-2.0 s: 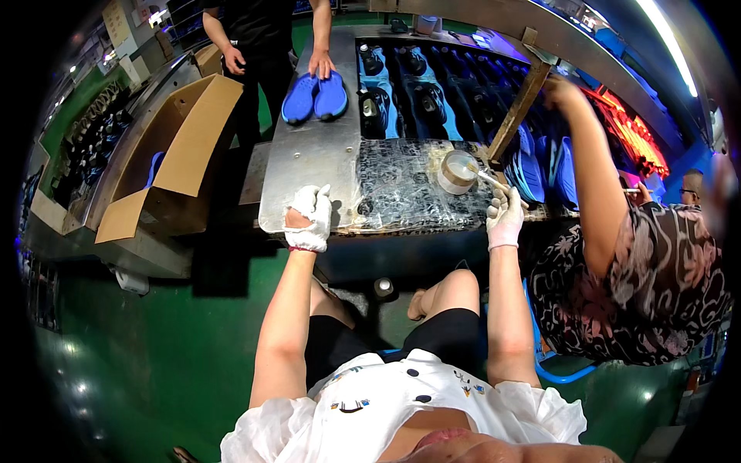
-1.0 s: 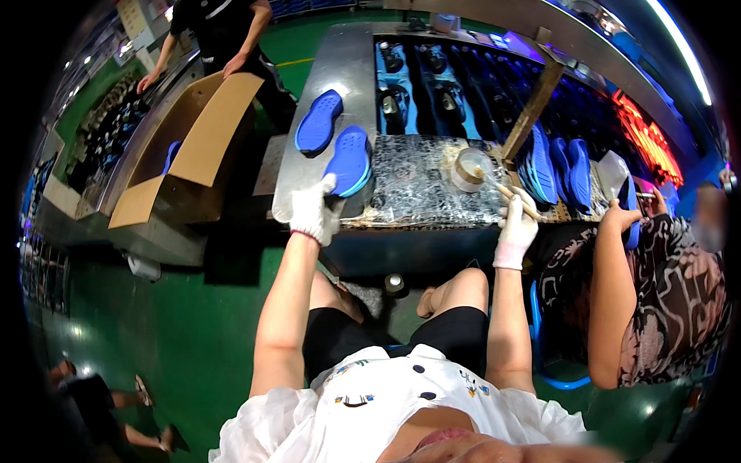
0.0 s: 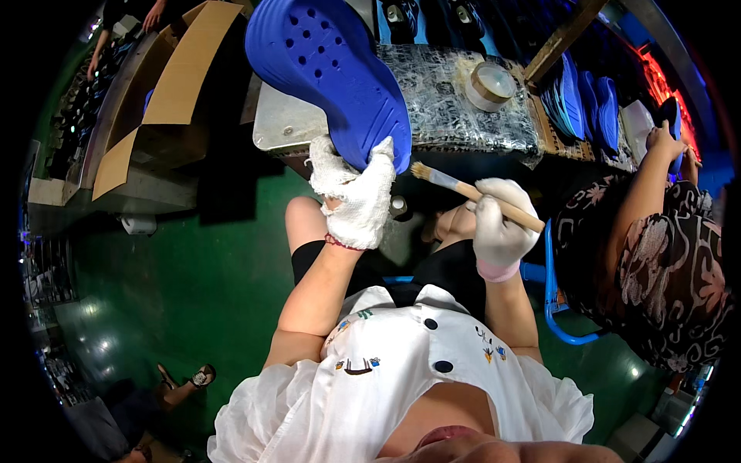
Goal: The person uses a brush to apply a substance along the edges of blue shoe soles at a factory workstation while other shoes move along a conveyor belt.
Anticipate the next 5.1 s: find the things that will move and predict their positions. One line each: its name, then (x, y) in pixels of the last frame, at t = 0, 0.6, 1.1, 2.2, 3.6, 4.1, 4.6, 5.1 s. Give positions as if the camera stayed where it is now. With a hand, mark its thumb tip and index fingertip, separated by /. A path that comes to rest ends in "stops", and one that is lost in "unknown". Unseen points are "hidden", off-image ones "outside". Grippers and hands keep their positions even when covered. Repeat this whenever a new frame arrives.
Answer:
wooden-handled brush: (475, 194) (478, 200) (469, 208) (465, 215) (444, 211) (444, 210) (470, 206) (471, 214)
blue shoe sole: (336, 83) (343, 93) (352, 99) (498, 107) (615, 112) (615, 112) (615, 112) hidden
blue shoe sole: (310, 26) (310, 26) (310, 26) (310, 26) (310, 26) (264, 56) (255, 71) (309, 116)
left hand: (385, 138)/(357, 134) (394, 154)/(364, 143) (402, 163)/(374, 149) (486, 149)/(476, 146) (275, 58)/(250, 72) (248, 91)/(252, 95) (322, 113)/(291, 98) (381, 165)/(338, 153)
right hand: (477, 196)/(482, 186) (479, 190)/(481, 191) (468, 200)/(469, 201) (468, 207)/(464, 207) (450, 204)/(450, 208) (450, 203)/(450, 208) (478, 204)/(474, 205) (477, 220)/(477, 206)

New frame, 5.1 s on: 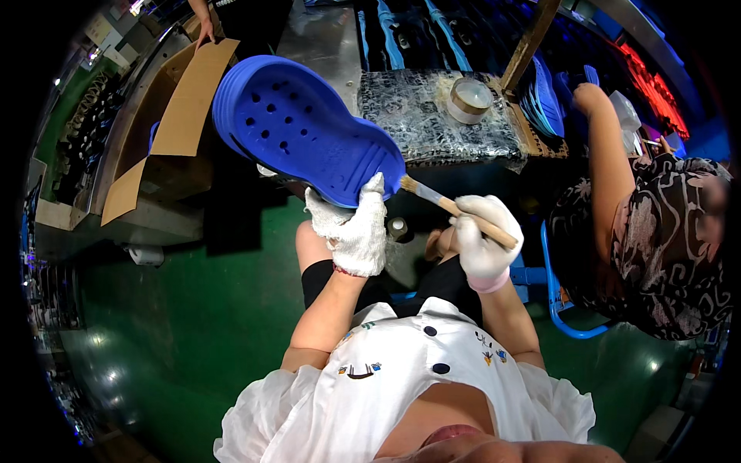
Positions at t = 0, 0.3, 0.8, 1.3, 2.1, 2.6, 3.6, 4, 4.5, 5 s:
wooden-handled brush: (457, 211) (463, 210) (463, 219) (464, 212) (482, 216) (449, 228) (438, 229) (433, 223) stops
blue shoe sole: (307, 133) (317, 127) (324, 128) (334, 129) (325, 126) (547, 153) (558, 93) stops
left hand: (373, 176)/(334, 170) (377, 175)/(336, 161) (383, 175)/(341, 155) (387, 178)/(342, 157) (378, 167)/(345, 157) (537, 182)/(526, 180) (306, 97)/(311, 103) (321, 96)/(319, 106) (323, 96)/(321, 103) (326, 94)/(325, 100)
right hand: (464, 216)/(461, 202) (460, 211)/(462, 203) (462, 214)/(463, 210) (469, 209)/(468, 204) (490, 213)/(486, 210) (453, 226)/(453, 229) (437, 222)/(438, 229) (428, 223)/(429, 217) (432, 218)/(431, 213) (430, 216)/(427, 214)

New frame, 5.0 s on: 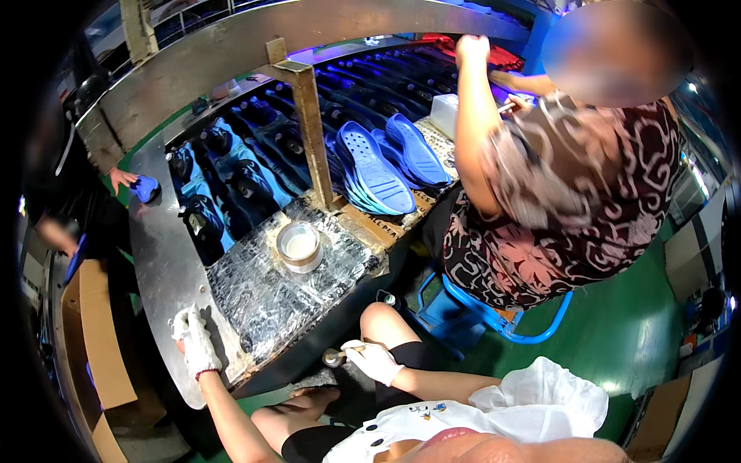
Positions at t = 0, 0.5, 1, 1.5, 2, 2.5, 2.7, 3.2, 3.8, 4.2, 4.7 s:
wooden-handled brush: (350, 351) (350, 351) (350, 360) (350, 356) (348, 356) (354, 355) (354, 356) (358, 356) (362, 353) (370, 346) (377, 339)
blue shoe sole: hidden (174, 272) (174, 272) (174, 272) (179, 266) (203, 289) (221, 307) (244, 357) (250, 360) (255, 358) (219, 343)
blue shoe sole: hidden (132, 226) (132, 226) (140, 286) (152, 289) (171, 325) (184, 335) stops
left hand: (192, 309)/(196, 313) (243, 293)/(213, 262) (218, 287)/(215, 278) (191, 295)/(156, 282) (197, 304)/(181, 294) (227, 340)/(221, 334) (235, 363)/(231, 355) (260, 405)/(252, 397) (261, 380)/(264, 373) (262, 380)/(256, 370) (269, 351)/(244, 352)
right hand: (346, 352)/(343, 350) (349, 349)/(346, 349) (347, 359)/(349, 356) (353, 354)/(355, 352) (349, 355)/(352, 352) (354, 354)/(355, 350) (355, 353)/(358, 351) (356, 352)/(359, 348) (360, 350)/(365, 347) (372, 344)/(370, 345) (389, 337)/(381, 328)

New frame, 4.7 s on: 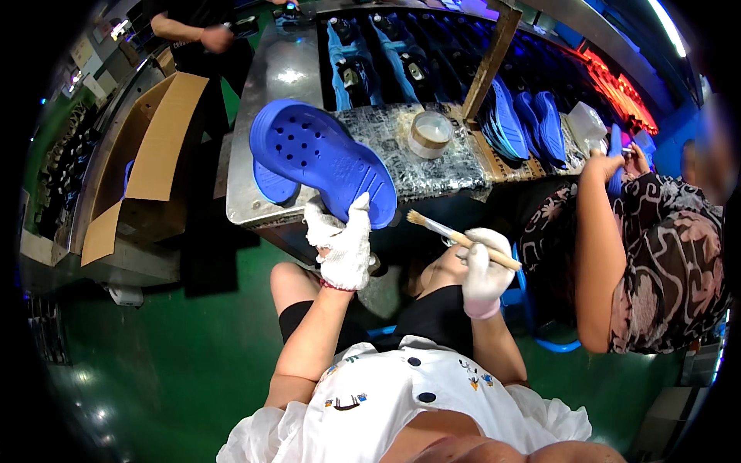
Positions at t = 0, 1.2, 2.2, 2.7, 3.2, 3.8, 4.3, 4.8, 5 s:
wooden-handled brush: (463, 240) (447, 248) (448, 250) (458, 251) (458, 255) (435, 264) (420, 255) (414, 252) (409, 252)
blue shoe sole: (324, 160) (334, 169) (336, 176) (337, 175) (333, 177) (445, 156) (575, 124) stops
blue shoe sole: (273, 179) (273, 179) (273, 179) (273, 179) (273, 179) (273, 179) (273, 179) (273, 179) (275, 155)
left hand: (361, 195)/(335, 183) (374, 208)/(344, 198) (376, 213)/(343, 203) (378, 212)/(344, 201) (375, 213)/(340, 204) (434, 195)/(417, 187) (562, 137)/(546, 140) (436, 118)/(429, 109) (280, 119)/(261, 109)
right hand: (473, 244)/(472, 232) (448, 245)/(446, 246) (450, 249)/(451, 248) (456, 249)/(457, 246) (456, 256)/(457, 253) (443, 259)/(440, 259) (426, 254)/(421, 254) (420, 249)/(416, 250) (419, 249)/(417, 249)

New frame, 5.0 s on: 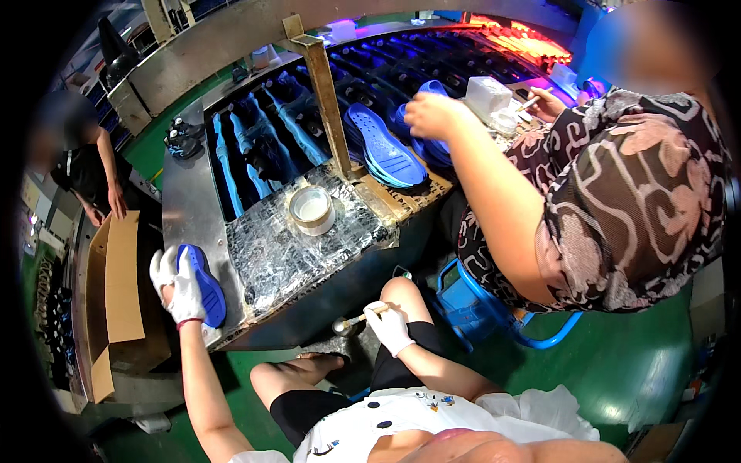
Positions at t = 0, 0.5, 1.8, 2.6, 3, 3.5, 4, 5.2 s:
wooden-handled brush: (361, 316) (353, 282) (349, 199) (354, 311) (333, 317) (329, 327) (334, 329) (374, 318)
blue shoe sole: (203, 285) (203, 293) (232, 311) (207, 310) (211, 315) (209, 319) (210, 323) (393, 135)
left hand: (190, 254)/(174, 250) (194, 304)/(188, 300) (230, 334)/(238, 336) (256, 317)/(236, 313) (270, 323)/(249, 323) (268, 325)/(248, 321) (270, 326)/(248, 321) (413, 149)/(397, 167)
right hand: (368, 310)/(369, 309) (373, 284)/(366, 281) (349, 204)/(352, 191) (357, 307)/(351, 301) (328, 317)/(325, 313) (325, 328)/(322, 329) (328, 328)/(327, 329) (376, 312)/(378, 314)

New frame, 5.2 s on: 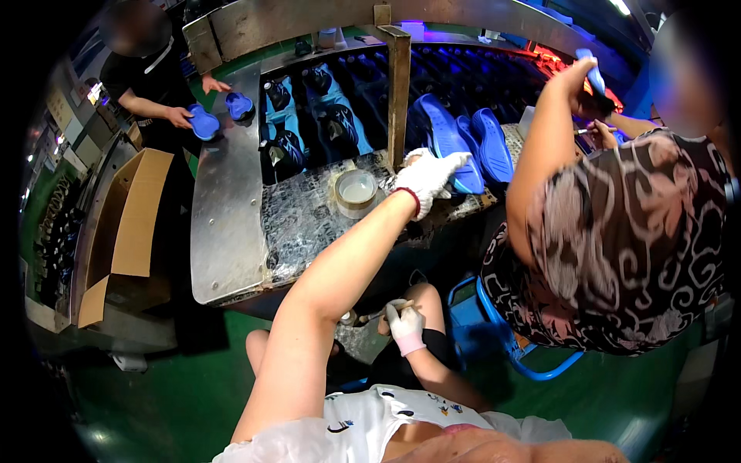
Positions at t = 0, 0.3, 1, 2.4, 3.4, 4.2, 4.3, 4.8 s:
wooden-handled brush: (384, 311) (385, 311) (380, 309) (380, 313) (383, 318) (369, 305) (361, 304) (369, 312)
blue shoe sole: (240, 106) (240, 106) (242, 188) (247, 206) (255, 272) (236, 262) stops
blue shoe sole: (203, 122) (203, 122) (203, 203) (212, 212) (207, 198) stops
left hand: (464, 161)/(445, 174) (331, 171)/(328, 186) (279, 210)/(256, 199) (258, 245)/(244, 236) (262, 295)/(265, 288) (303, 279)/(273, 272) stops
right hand: (388, 306)/(389, 308) (389, 305)/(389, 307) (379, 309)/(386, 309) (373, 311)/(377, 316) (383, 314)/(389, 316) (367, 306)/(367, 300) (363, 306)/(363, 300) (368, 310)/(364, 308)

